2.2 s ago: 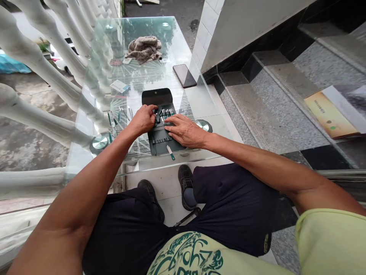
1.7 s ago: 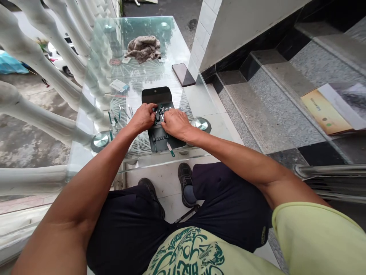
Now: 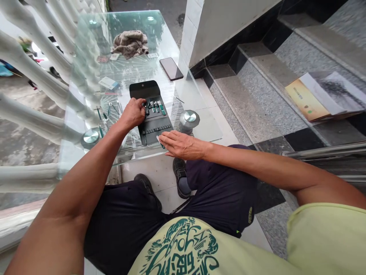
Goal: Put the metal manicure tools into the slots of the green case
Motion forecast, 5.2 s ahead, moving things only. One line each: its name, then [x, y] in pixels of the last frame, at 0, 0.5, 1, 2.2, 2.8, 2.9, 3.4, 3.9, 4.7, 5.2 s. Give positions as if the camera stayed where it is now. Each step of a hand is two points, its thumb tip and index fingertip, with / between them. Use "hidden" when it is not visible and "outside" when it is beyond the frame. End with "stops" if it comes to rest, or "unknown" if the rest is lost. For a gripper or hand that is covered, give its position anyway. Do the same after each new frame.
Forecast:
green-handled nail clipper: [161, 141] [157, 124] [153, 113] [153, 111] stops
left hand: [142, 108]/[148, 103] [142, 109]/[148, 105] [144, 110]/[149, 106] [145, 109]/[150, 109] [145, 109]/[150, 110] [145, 109]/[151, 111] [145, 110]/[150, 109] [143, 110]/[149, 106] [143, 110]/[149, 105] unknown
right hand: [165, 153]/[159, 147] [163, 132]/[154, 131] [156, 118]/[152, 119] [156, 116]/[154, 121] [155, 115]/[153, 120] [157, 113]/[155, 117] [156, 117]/[153, 111] [156, 116]/[152, 110] [166, 95]/[166, 93] [176, 101]/[176, 96]

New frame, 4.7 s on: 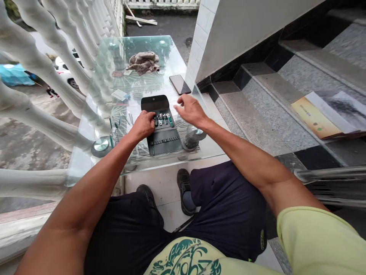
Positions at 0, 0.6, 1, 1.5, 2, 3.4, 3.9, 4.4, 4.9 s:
flat metal nail file with green handle: hidden hidden hidden hidden hidden hidden hidden [119, 128] [140, 119]
right hand: [174, 108]/[175, 106] [183, 113]/[183, 108] [187, 115]/[185, 111] [189, 114]/[187, 112] [184, 117]/[186, 113] [187, 115]/[188, 113] [187, 116]/[188, 113] [191, 116]/[191, 115] [176, 121]/[173, 117]

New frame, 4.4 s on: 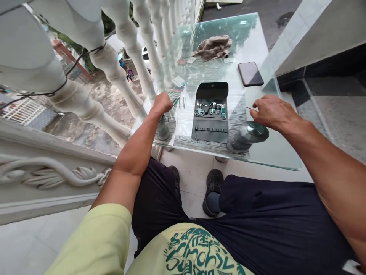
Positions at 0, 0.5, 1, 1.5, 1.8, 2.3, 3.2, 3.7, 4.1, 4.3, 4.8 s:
flat metal nail file with green handle: [171, 106] [193, 99] [208, 112] [208, 132] [202, 137] [200, 134] [199, 128] stops
slim green-handled manicure tool: hidden hidden hidden hidden hidden hidden hidden hidden [172, 102] [178, 97] [209, 117]
left hand: [176, 110]/[172, 104] [194, 110]/[190, 107] [208, 121]/[203, 117] [191, 117]/[189, 118] [196, 124]/[189, 124] [192, 127]/[193, 122] [186, 118]/[186, 112] [174, 104]/[177, 96] [177, 103]/[176, 97] [181, 100]/[176, 94] [208, 117]/[204, 115]
right hand: [252, 110]/[253, 109] [231, 108]/[228, 105] [212, 125]/[204, 118] [211, 141]/[204, 139] [203, 147]/[203, 149] [200, 144]/[200, 149] [197, 136]/[199, 138] [208, 128]/[208, 134] [211, 126]/[209, 132] [210, 123]/[210, 131] [211, 126]/[203, 123]

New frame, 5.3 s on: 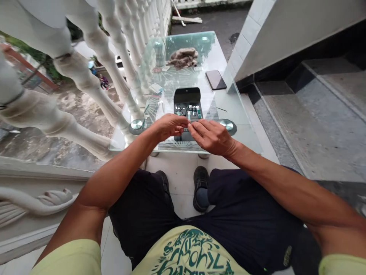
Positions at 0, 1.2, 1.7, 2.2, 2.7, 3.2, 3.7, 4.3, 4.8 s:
slim green-handled manicure tool: [189, 122] [183, 137] [182, 134] stops
slim green manicure tool with flat tip: hidden hidden hidden hidden hidden hidden [154, 106] [185, 106] [191, 121]
left hand: [190, 124]/[183, 124] [175, 125]/[177, 123] [175, 126]/[177, 124] [175, 126]/[177, 124] [152, 107]/[153, 107] unknown
right hand: [192, 131]/[183, 128] [187, 142]/[181, 141] [185, 140]/[182, 141] [182, 135]/[180, 139] [189, 129]/[185, 132] [194, 127]/[192, 133] [195, 126]/[193, 134] [191, 125]/[181, 118] [196, 131]/[185, 127]

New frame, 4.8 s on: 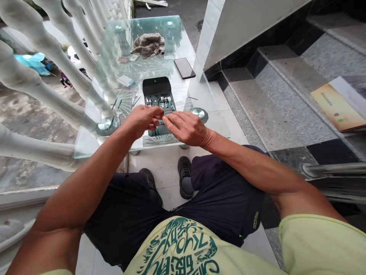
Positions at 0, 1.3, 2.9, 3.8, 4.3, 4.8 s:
slim green manicure tool with flat tip: [163, 115] [159, 130] [159, 126] stops
left hand: [164, 113]/[157, 114] [151, 123]/[154, 123] [136, 103]/[134, 97] [133, 112]/[131, 109] unknown
right hand: [169, 124]/[158, 121] [163, 138]/[159, 138] [170, 121]/[168, 126] stops

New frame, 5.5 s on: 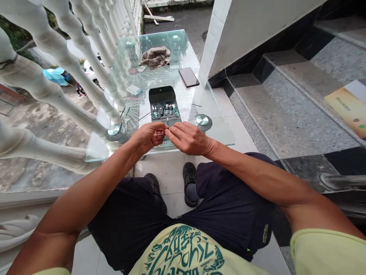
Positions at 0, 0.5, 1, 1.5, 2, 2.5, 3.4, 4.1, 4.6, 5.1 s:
thin green-handled metal pick: [168, 125] [170, 138] [167, 138] [167, 136] [167, 136] [170, 135] [168, 129] stops
left hand: [170, 129]/[161, 128] [154, 125]/[156, 124] [157, 128]/[160, 126] [161, 130]/[162, 126] [161, 130]/[162, 127] [161, 130]/[163, 126] [160, 131]/[162, 127] [136, 109]/[136, 106] [132, 114]/[128, 107] [129, 113]/[125, 114]
right hand: [171, 135]/[162, 133] [175, 143]/[167, 142] [170, 145]/[164, 144] [170, 146]/[164, 144] [170, 146]/[164, 144] [172, 146]/[166, 144] [167, 138]/[166, 137] [172, 132]/[169, 128] [178, 124]/[175, 128] [177, 124]/[173, 126]

